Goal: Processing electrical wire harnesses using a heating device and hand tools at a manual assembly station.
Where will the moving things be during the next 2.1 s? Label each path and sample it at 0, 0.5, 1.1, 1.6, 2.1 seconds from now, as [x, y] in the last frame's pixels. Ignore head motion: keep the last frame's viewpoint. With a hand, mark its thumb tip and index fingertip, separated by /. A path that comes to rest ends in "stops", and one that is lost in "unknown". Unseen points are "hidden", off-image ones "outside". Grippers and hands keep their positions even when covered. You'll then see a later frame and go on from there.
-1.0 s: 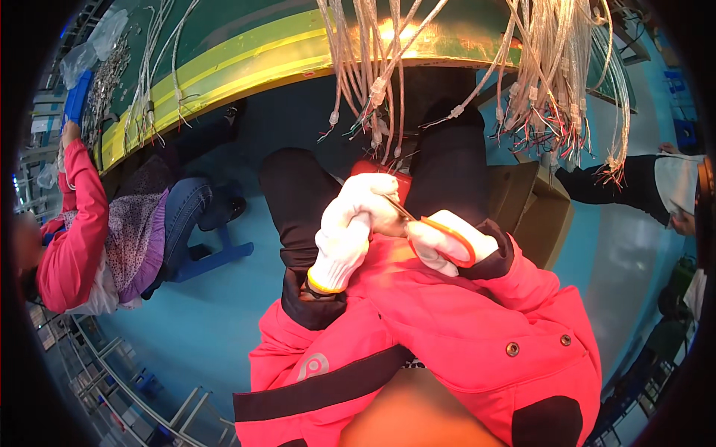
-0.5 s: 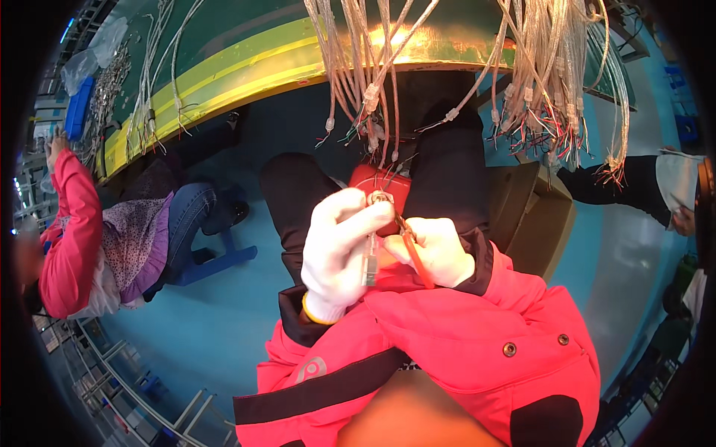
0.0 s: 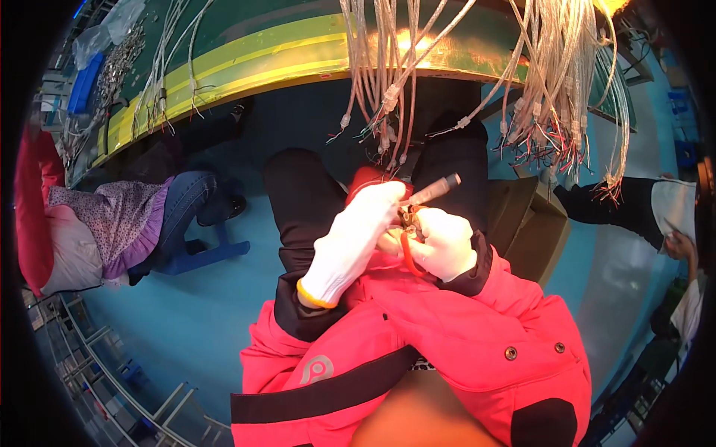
red-handled wire cutters: [409, 235] [410, 250] [421, 251] [423, 258] [418, 277]
coiled translucent cable with plug: [416, 199] [378, 218] [378, 232] [382, 239] [381, 242]
left hand: [385, 206]/[396, 194] [394, 216]/[397, 202] [376, 242]/[381, 210] [375, 244]/[386, 208] [400, 253]/[392, 195]
right hand: [402, 235]/[418, 232] [384, 242]/[398, 242] [401, 268]/[434, 253] [410, 269]/[447, 292] [424, 238]/[450, 288]

